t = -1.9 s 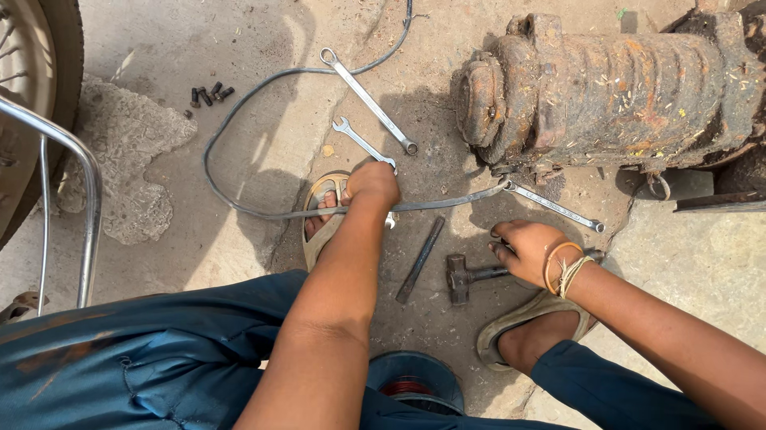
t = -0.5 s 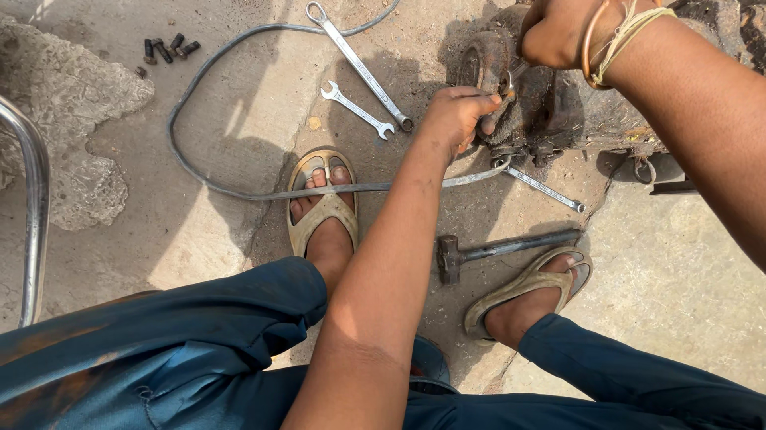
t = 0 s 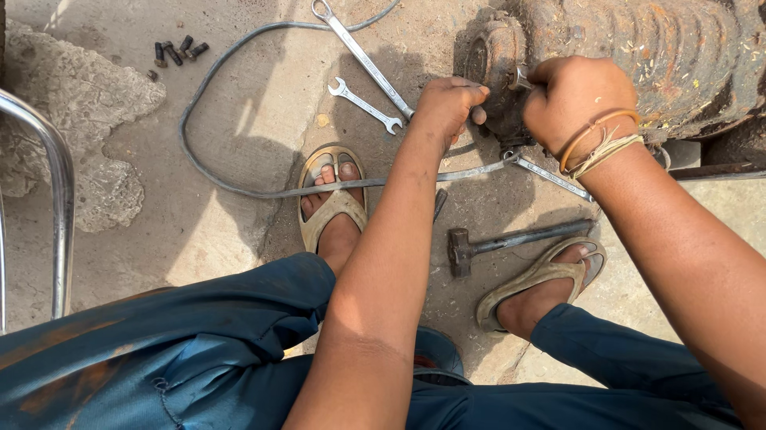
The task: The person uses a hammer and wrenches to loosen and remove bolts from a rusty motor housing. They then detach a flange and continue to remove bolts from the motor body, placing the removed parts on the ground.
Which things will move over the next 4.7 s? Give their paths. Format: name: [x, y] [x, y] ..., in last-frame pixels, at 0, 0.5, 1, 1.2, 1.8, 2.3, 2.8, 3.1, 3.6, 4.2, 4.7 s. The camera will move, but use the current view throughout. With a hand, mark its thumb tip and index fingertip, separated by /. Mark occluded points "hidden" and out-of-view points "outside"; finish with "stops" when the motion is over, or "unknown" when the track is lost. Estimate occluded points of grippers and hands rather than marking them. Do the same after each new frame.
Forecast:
open-end wrench with rusty jaw: [528, 81] [530, 104] [537, 93] [528, 96] [527, 101] [524, 87] [522, 82] [519, 80] [523, 88] [543, 51] [533, 50]
left hand: [482, 97]/[482, 98] [526, 92]/[532, 105] [493, 96]/[480, 60] [516, 109]/[514, 49] [511, 112]/[517, 64] [515, 109]/[506, 56] [512, 109]/[497, 67] [510, 101]/[491, 38] [511, 35]/[508, 26] stops
right hand: [539, 94]/[532, 81] [538, 106]/[535, 102] [538, 119]/[545, 98] [535, 108]/[537, 101] [533, 111]/[532, 93] [560, 100]/[547, 105] [550, 84]/[535, 85] [561, 66]/[540, 79] [567, 40]/[549, 62] outside outside

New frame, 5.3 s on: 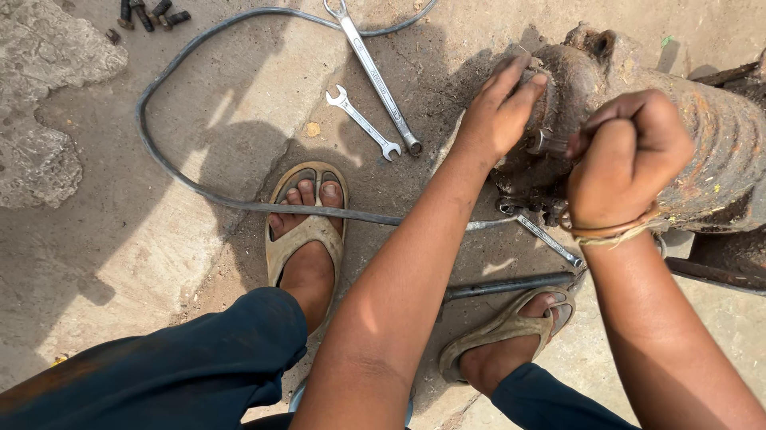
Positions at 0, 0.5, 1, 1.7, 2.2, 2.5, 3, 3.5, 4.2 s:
open-end wrench with rusty jaw: [560, 146] [558, 130] [544, 137] [530, 144] [541, 160] [516, 181] [519, 186] [520, 184] [547, 201]
left hand: [540, 78]/[522, 54] [525, 78]/[500, 53] [480, 68]/[481, 47] [510, 76]/[490, 38] [466, 135]/[462, 140] [501, 156]/[499, 162] [535, 167]/[514, 161] [543, 153]/[519, 164] [549, 137]/[529, 159]
right hand: [628, 113]/[602, 131] [578, 147]/[573, 146] [535, 113]/[543, 97] [549, 156]/[549, 147] [534, 188]/[551, 170] [505, 201]/[515, 188] [505, 192]/[521, 186] [514, 196]/[494, 196] [544, 180]/[554, 162]

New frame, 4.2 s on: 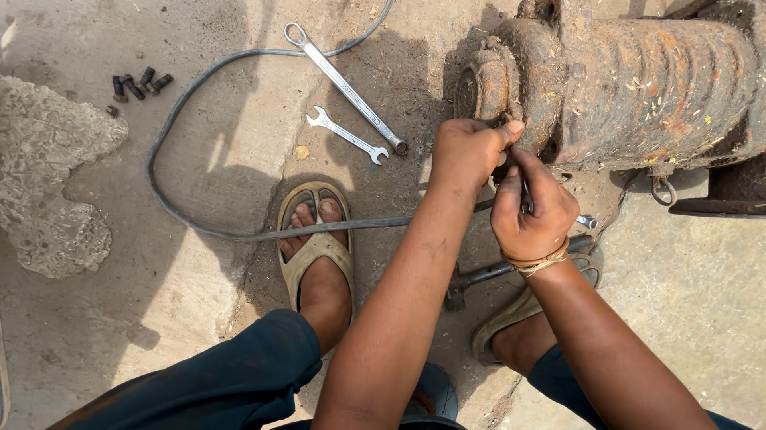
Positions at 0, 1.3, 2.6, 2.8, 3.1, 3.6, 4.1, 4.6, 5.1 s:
open-end wrench with rusty jaw: [524, 185] [551, 99] [549, 96] [546, 96] [597, 30] [527, 161] [534, 115] [637, 73] outside
left hand: [518, 120]/[504, 146] [524, 54]/[491, 36] [507, 148]/[471, 67] [503, 140]/[470, 59] [493, 127]/[466, 55] [479, 100]/[459, 55] [473, 95]/[462, 61] [489, 132]/[492, 111] [480, 128]/[495, 119]
right hand: [517, 165]/[522, 145] [575, 74]/[570, 68] [579, 63]/[565, 56] [583, 64]/[558, 48] [567, 17]/outside [532, 175]/[535, 160] [548, 100]/[550, 81] [621, 79]/[608, 71] outside

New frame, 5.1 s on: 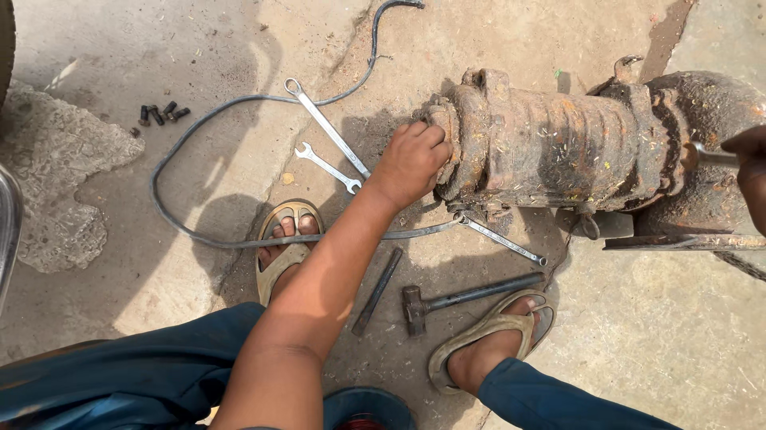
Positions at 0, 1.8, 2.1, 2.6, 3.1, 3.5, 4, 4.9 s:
open-end wrench with rusty jaw: [722, 156] [711, 252] [720, 260] [722, 260] [717, 262] [716, 260] [715, 266] [712, 267]
left hand: [434, 162]/[444, 155] [450, 155]/[454, 142] [453, 154]/[462, 137] [447, 157]/[457, 139] [451, 156]/[458, 141] [453, 153]/[456, 141] [455, 156]/[456, 146] [456, 155]/[461, 140]
right hand: [738, 171]/[720, 175] [729, 241]/[726, 237] [742, 251]/[736, 245] [743, 250]/[736, 245] [737, 252]/[734, 247] [736, 250]/[732, 247] [733, 255]/[728, 254] [726, 256]/[721, 250]

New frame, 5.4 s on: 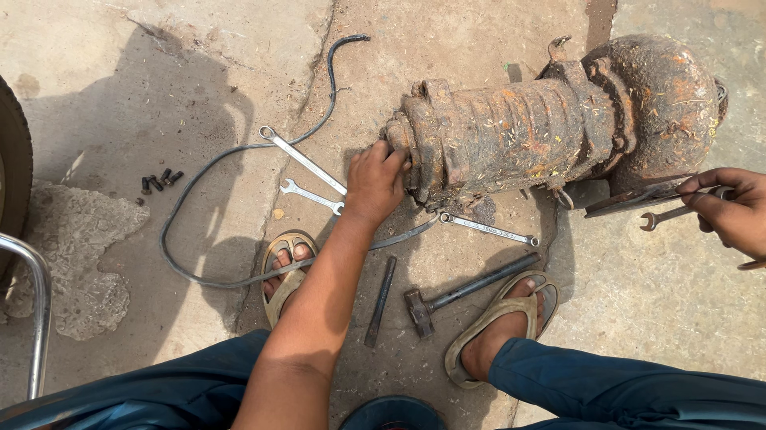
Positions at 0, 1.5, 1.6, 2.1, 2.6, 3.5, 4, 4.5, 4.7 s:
rusty pump motor: [551, 131] [551, 131] [551, 131] [551, 131] [551, 131] [551, 131] [551, 131] [532, 114] [538, 117]
open-end wrench with rusty jaw: [682, 211] [675, 218] [666, 218] [652, 233] [663, 221] [616, 225] [612, 236] [758, 220] [714, 255]
short rusty bolt: hidden hidden hidden hidden [267, 203] [237, 182] stops
left hand: [402, 167]/[403, 154] [399, 174]/[401, 159] [395, 173]/[400, 159] [390, 188]/[394, 170] [266, 195]/[256, 197] [338, 174]/[336, 176] [430, 207]/[415, 195] [434, 209]/[429, 207] [421, 206]/[419, 204]
right hand: [689, 196]/[684, 193] [686, 209]/[680, 204] [678, 208]/[669, 202] [657, 216]/[654, 210] [632, 211]/[631, 205] [624, 224]/[626, 220] [616, 237]/[614, 230] [760, 168]/[744, 172] [725, 204]/[741, 189]

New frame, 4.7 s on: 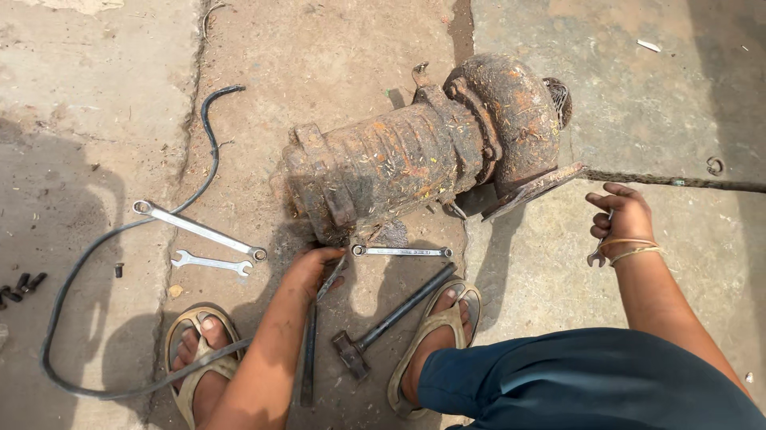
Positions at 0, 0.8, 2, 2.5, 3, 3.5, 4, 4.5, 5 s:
rusty pump motor: [425, 153] [441, 149] [448, 178] [454, 171] [452, 166] [450, 153] [451, 120] [439, 121] [437, 103]
open-end wrench with rusty jaw: [601, 247] [540, 234] [534, 315] [557, 333] [564, 289] [572, 240] [580, 183] [556, 151] hidden
grey power cable: [66, 287] [66, 287] [66, 287] [66, 287] [66, 287] [66, 287] [66, 287] [132, 277] [122, 262]
left hand: [338, 254]/[337, 250] [361, 249]/[341, 238] [343, 246]/[314, 232] [340, 201]/[307, 226] [331, 186]/[295, 212] [304, 127]/[271, 161] [296, 106]/[278, 105] [281, 133]/[263, 130] [195, 113]/[184, 147]
right hand: [598, 201]/[608, 185] [544, 191]/[551, 192] [540, 275]/[543, 277] [553, 282]/[555, 284] [560, 276]/[565, 272] [569, 204]/[573, 214] [596, 111]/[594, 114] [574, 66]/[578, 89] [551, 81]/[571, 85]

